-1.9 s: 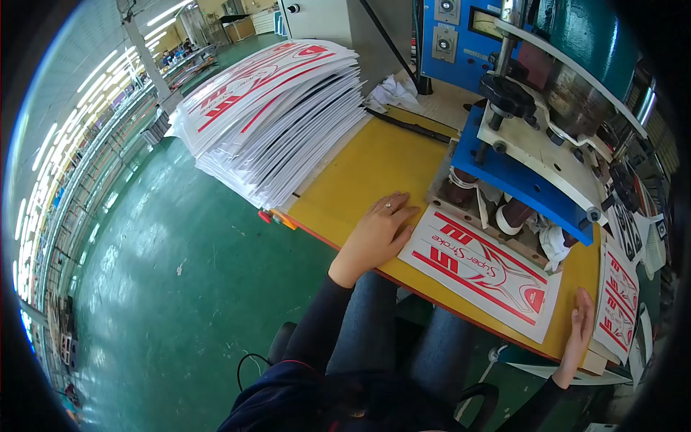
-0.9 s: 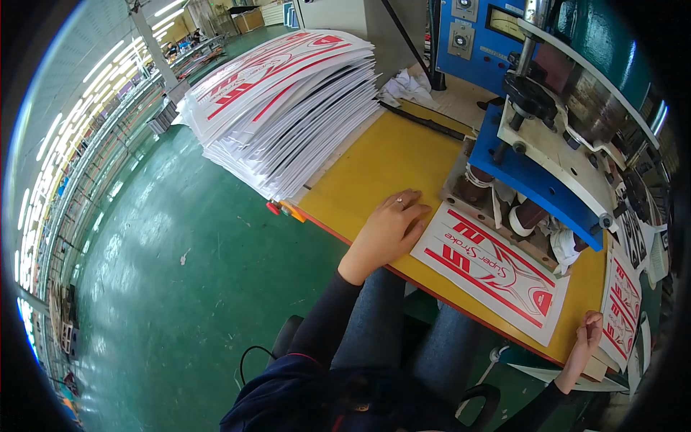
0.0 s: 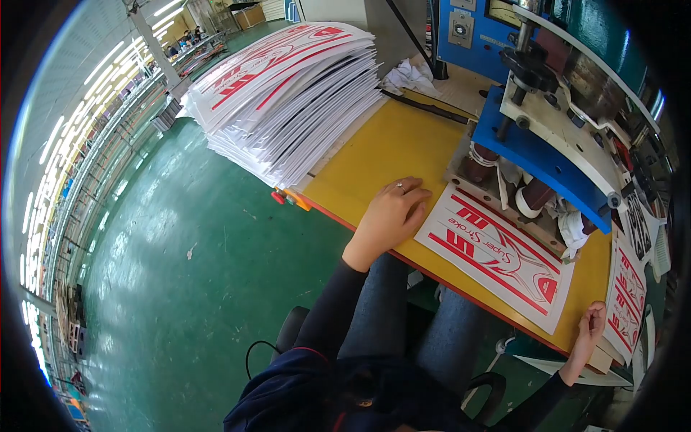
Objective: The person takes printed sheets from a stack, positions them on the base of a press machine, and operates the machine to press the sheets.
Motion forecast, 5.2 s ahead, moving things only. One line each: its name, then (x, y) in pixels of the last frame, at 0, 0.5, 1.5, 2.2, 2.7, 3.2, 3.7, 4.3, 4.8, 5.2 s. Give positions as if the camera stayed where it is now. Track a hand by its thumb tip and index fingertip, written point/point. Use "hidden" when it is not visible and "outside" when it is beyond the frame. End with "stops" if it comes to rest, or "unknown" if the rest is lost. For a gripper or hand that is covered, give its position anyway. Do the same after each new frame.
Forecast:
white sheet with red print: (497, 253) (503, 247) (510, 227) (508, 227) (508, 227) (510, 228) (508, 236) (520, 233) (515, 232) (512, 232)
left hand: (419, 206)/(427, 195) (404, 247)/(415, 238) (435, 214)/(445, 193) stops
right hand: (583, 320)/(590, 311) (556, 332)/(557, 323) (568, 290)/(572, 272) stops

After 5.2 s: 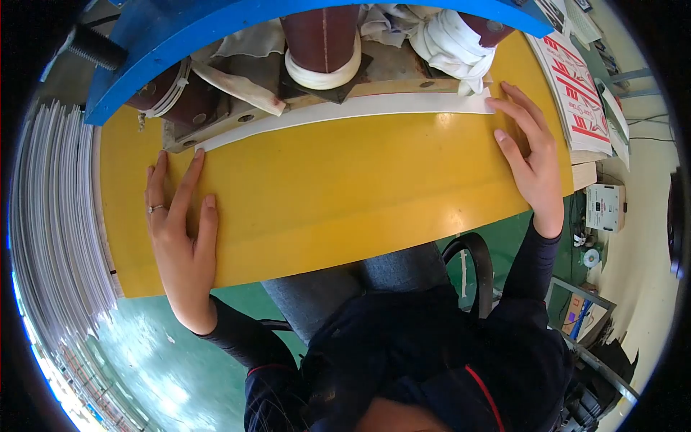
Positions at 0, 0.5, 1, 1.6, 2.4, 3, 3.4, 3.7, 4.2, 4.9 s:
white sheet with red print: (340, 110) (342, 109) (341, 109) (342, 108) (331, 122) (337, 123) (326, 122) stops
left hand: (203, 197)/(198, 156) (203, 198)/(199, 155) (202, 197)/(198, 155) (204, 198)/(198, 157) (207, 204)/(192, 161) (206, 206)/(195, 164) (204, 212)/(192, 170) (188, 222)/(183, 194) (174, 227)/(174, 210) (167, 242)/(158, 227)
right hand: (501, 131)/(495, 103) (503, 132)/(496, 103) (502, 133)/(495, 105) (503, 131)/(494, 101) (505, 135)/(508, 90) (506, 136)/(511, 91) (505, 140)/(511, 94) (516, 138)/(522, 94) (565, 131)/(562, 100) (514, 145)/(508, 106)

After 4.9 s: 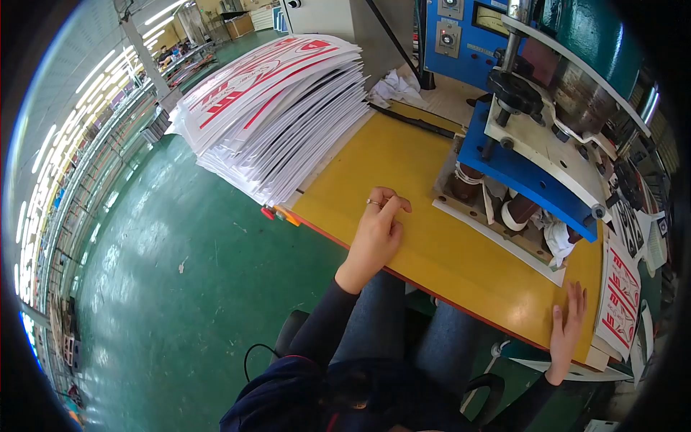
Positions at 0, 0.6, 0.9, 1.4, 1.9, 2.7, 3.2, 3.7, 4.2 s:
white sheet with red print: (501, 242) (514, 260) (471, 280) (289, 76) (281, 63) (357, 60) (357, 60) hidden hidden
white sheet with red print: (620, 297) (620, 297) (620, 297) (620, 297) (619, 297) (482, 283) (485, 271) (484, 267) (480, 268)
left hand: (393, 222)/(406, 212) (387, 240)/(409, 232) (434, 308)/(450, 302) outside (267, 80)/(275, 68) (404, 272)/(423, 262) (408, 230)/(420, 219) (408, 226)/(427, 209) (408, 229)/(429, 210)
right hand: (561, 307)/(568, 285) (513, 334)/(524, 322) (486, 369)/(489, 364) (571, 345)/(571, 332) (593, 323)/(603, 307) (546, 325)/(559, 307) (557, 304)/(561, 285) (558, 292)/(565, 272) (558, 292)/(565, 272)

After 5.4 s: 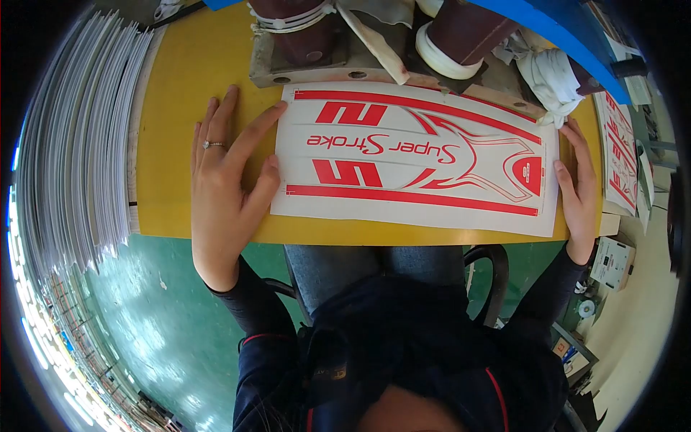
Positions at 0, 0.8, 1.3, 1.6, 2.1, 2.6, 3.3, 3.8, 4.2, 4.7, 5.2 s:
white sheet with red print: (421, 153) (441, 160) (459, 161) (455, 162) (448, 159) (445, 161) (448, 161) (432, 158) (449, 160) (437, 154) (434, 150)

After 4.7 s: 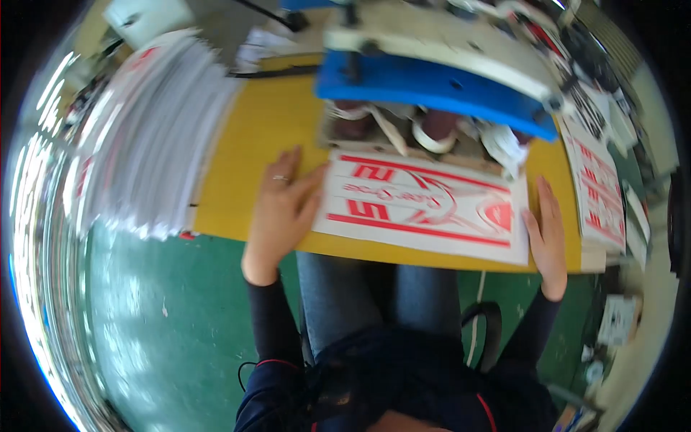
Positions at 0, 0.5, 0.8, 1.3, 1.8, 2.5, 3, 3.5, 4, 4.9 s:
white sheet with red print: (426, 203) (425, 201) (425, 201) (425, 201) (425, 201) (424, 203) (435, 167) (427, 168) (422, 167) (434, 170)
left hand: (315, 192)/(323, 164) (312, 191)/(316, 166) (312, 192)/(316, 167) (312, 192)/(315, 168) (311, 192)/(315, 170) (296, 249)/(311, 228) (329, 188)/(335, 160) stops
right hand: (527, 212)/(541, 179) (568, 218)/(578, 194) (562, 221)/(577, 195) (565, 221)/(572, 196) (564, 222)/(572, 197) (528, 257)/(526, 250) (527, 206)/(525, 185) stops

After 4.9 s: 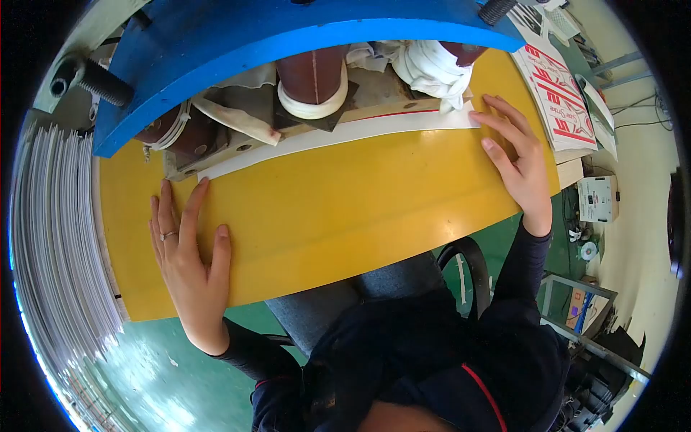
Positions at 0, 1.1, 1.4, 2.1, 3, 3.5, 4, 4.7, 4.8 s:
white sheet with red print: (337, 133) (335, 132) (334, 133) (330, 134) (332, 131) (341, 134) (315, 152) stops
right hand: (485, 141)/(477, 115) (484, 141)/(476, 115) (485, 141)/(476, 114) (485, 141)/(475, 115) (485, 143)/(475, 117) (480, 144)/(489, 99) stops

